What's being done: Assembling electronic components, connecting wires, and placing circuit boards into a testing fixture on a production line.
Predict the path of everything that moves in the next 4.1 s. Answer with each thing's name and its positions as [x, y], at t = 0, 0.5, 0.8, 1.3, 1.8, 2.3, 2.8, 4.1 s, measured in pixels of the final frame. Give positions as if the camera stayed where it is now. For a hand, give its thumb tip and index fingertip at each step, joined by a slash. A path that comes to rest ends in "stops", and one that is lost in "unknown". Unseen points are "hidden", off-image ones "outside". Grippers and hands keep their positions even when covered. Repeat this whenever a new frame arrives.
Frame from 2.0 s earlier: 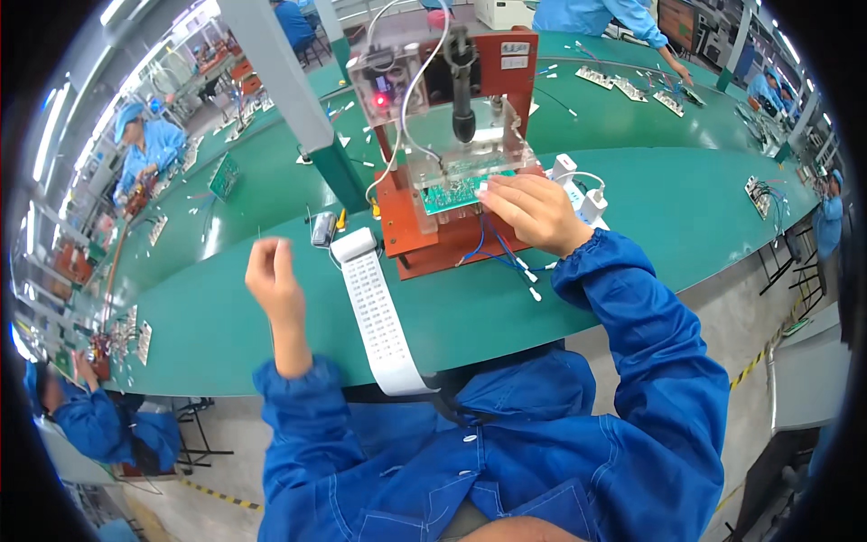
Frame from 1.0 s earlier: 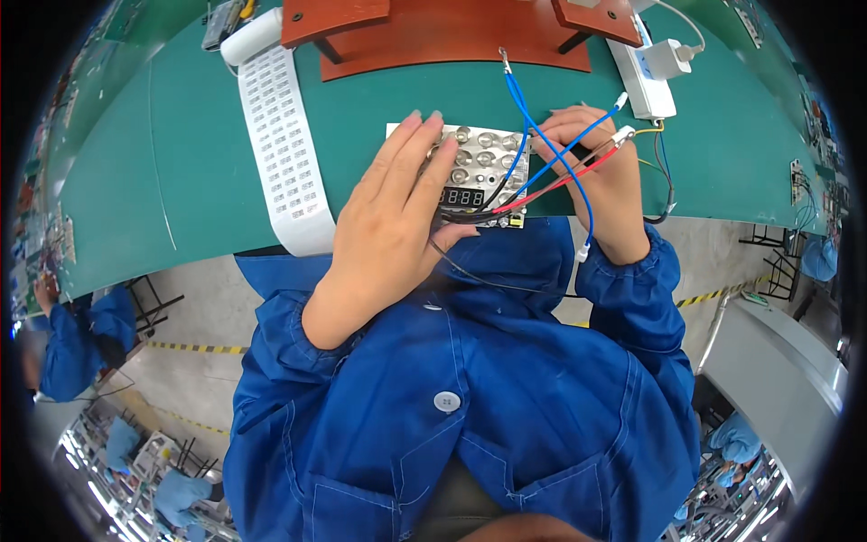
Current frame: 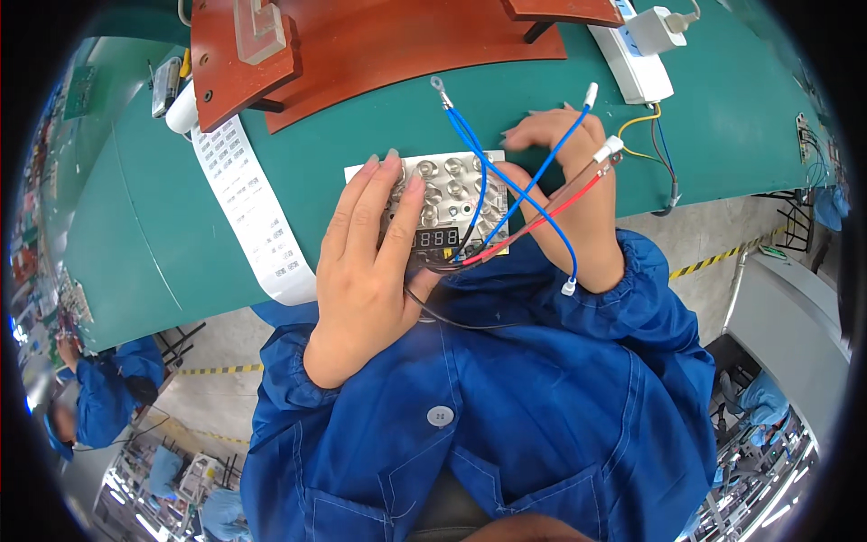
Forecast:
circuit board with springs and wires: [433, 206] [435, 185] [430, 186] [703, 77] outside hidden hidden hidden
left hand: [430, 260]/[422, 179] [441, 246]/[419, 168] [442, 243]/[410, 172] [427, 279]/[400, 196] [415, 262]/[392, 195] [412, 246]/[345, 204] [413, 220]/[360, 175] [354, 352]/[347, 502]
right hand: [506, 172]/[513, 159] [508, 192]/[487, 131] [490, 243]/[472, 142] [671, 162]/[748, 118] outside unknown

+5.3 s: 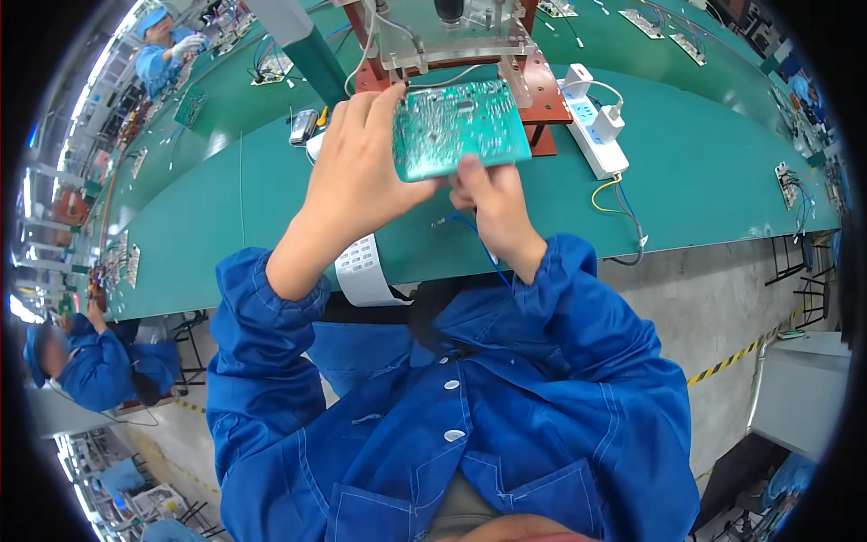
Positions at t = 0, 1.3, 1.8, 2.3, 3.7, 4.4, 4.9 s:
circuit board with springs and wires: [461, 129] [453, 86] stops
white label roll strip: [358, 257] [358, 257] [358, 257] [337, 228] [350, 216] stops
right hand: [463, 154]/[453, 165] [448, 97]/[443, 126] [459, 146]/[467, 138] [396, 260]/[381, 247] outside outside outside

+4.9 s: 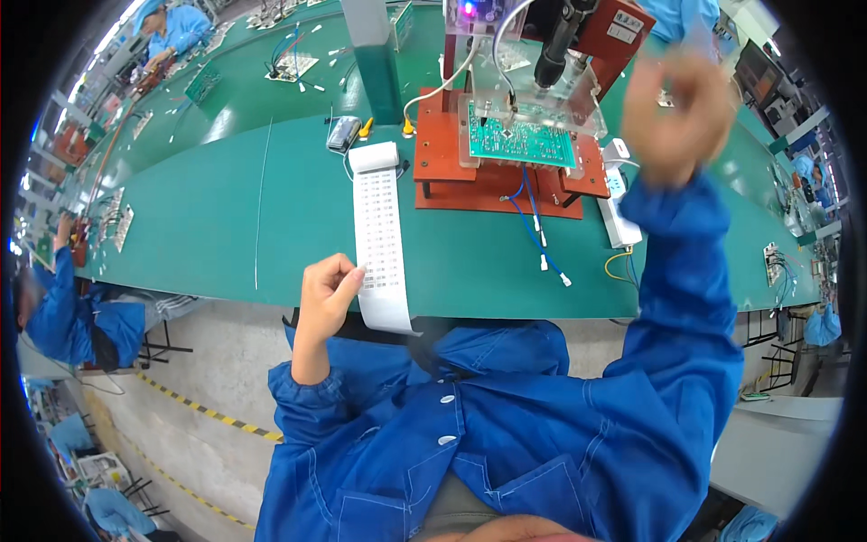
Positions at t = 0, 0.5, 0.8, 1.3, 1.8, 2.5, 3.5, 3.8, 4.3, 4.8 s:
circuit board with springs and wires: [522, 142] [539, 174] [515, 290] [510, 297] [509, 297] [509, 293] [668, 143] [613, 74] [613, 74] hidden
circuit board with springs and wires: [670, 94] [670, 94] [670, 94] [670, 94] [670, 94] [670, 94] [670, 94] [670, 94] [660, 97] [664, 112]
left hand: [360, 269]/[353, 283] [378, 297]/[365, 282] [490, 346]/[503, 268] [497, 351]/[496, 269] unknown
right hand: [619, 71]/[630, 48] [598, 171]/[590, 133] [528, 261]/[509, 227] [547, 282]/[548, 276] [542, 283]/[545, 278] [549, 296]/[542, 260] [659, 153]/[689, 151] [622, 93]/[640, 89] [658, 100]/[652, 89] [671, 135]/[668, 129]

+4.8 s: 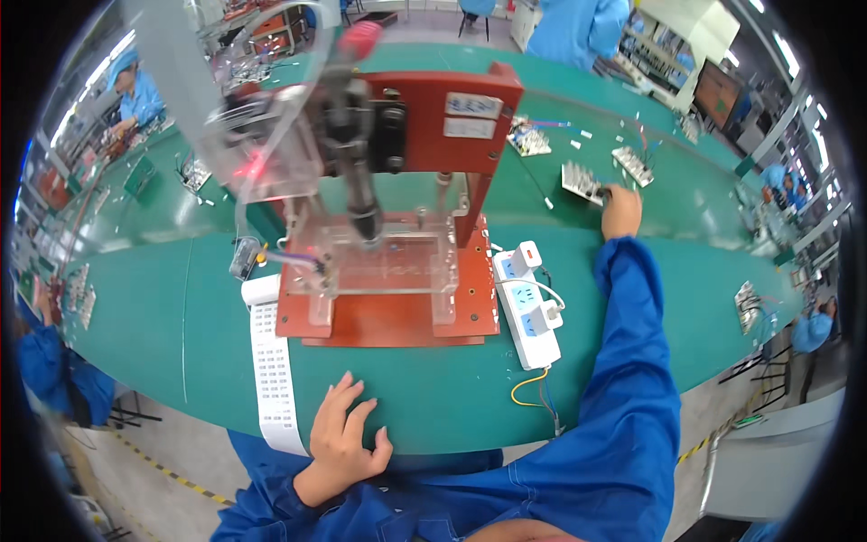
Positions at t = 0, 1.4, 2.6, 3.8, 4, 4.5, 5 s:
circuit board with springs and wires: [584, 184] [366, 376] [389, 297] [374, 295] [384, 280] [396, 253] [399, 253]
left hand: [375, 433]/[370, 406] [344, 379]/[323, 301] [215, 122]/[216, 95] [131, 223]/[141, 184] [192, 377]/[180, 351] [247, 407]/[242, 401] [246, 413]/[242, 404]
right hand: [608, 195]/[605, 189] [383, 362]/[379, 355] [376, 286]/[352, 273] [390, 283]/[386, 279] [421, 280]/[404, 292] [460, 281]/[415, 271] [460, 278]/[412, 278]

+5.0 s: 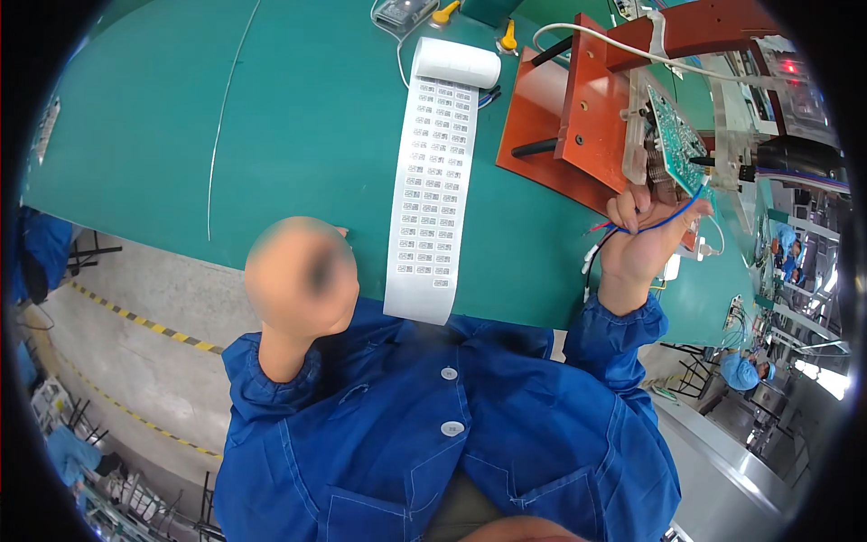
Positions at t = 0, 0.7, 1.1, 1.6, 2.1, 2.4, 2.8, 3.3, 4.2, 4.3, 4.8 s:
circuit board with springs and wires: [677, 142] [677, 151] [684, 157] [685, 158] [701, 178] [740, 252] [738, 275] [694, 422] [679, 511] [685, 512] [670, 508]
left hand: [338, 251]/[336, 236] [331, 253]/[332, 235] [332, 246]/[334, 232] [332, 245]/[334, 233] [325, 240]/[330, 229] [296, 222]/[303, 216] [346, 238]/[345, 229] [526, 396]/[646, 276] [539, 364]/[604, 367] [549, 355]/[600, 374] [538, 342]/[579, 383]
right hand: [711, 204]/[655, 161] [687, 209]/[651, 170] [687, 204]/[646, 164] [688, 205]/[648, 167] [677, 195]/[627, 163] [646, 168]/[607, 150] [595, 174]/[596, 138] [582, 308]/[587, 274] [598, 325]/[629, 292] [608, 340]/[640, 307] [612, 339]/[612, 327]

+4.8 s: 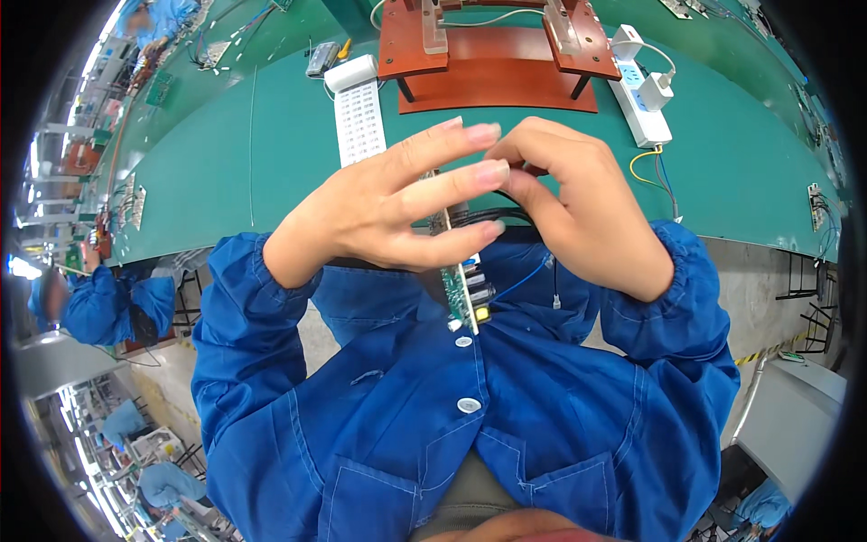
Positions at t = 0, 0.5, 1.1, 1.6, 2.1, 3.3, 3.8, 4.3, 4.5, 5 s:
circuit board with springs and wires: [458, 257] [452, 268] [478, 256] [512, 143] [498, 20] [499, 27] [513, 26] stops
white label roll strip: [359, 125] [359, 125] [359, 125] [359, 125] [359, 125] [359, 125] [359, 125] [359, 125] [357, 163] [364, 154]
left hand: [457, 221]/[489, 235] [450, 230]/[465, 218] [468, 255]/[499, 191] [487, 200]/[491, 55] [446, 149]/[437, 97] unknown
right hand: [510, 178]/[492, 163] [475, 263]/[468, 189] [504, 218]/[493, 174] [486, 207]/[476, 163] [514, 26]/[481, 41] [519, 39]/[487, 79] [509, 65]/[495, 84] [566, 106]/[547, 68] [440, 187]/[422, 171] [407, 199]/[388, 192]

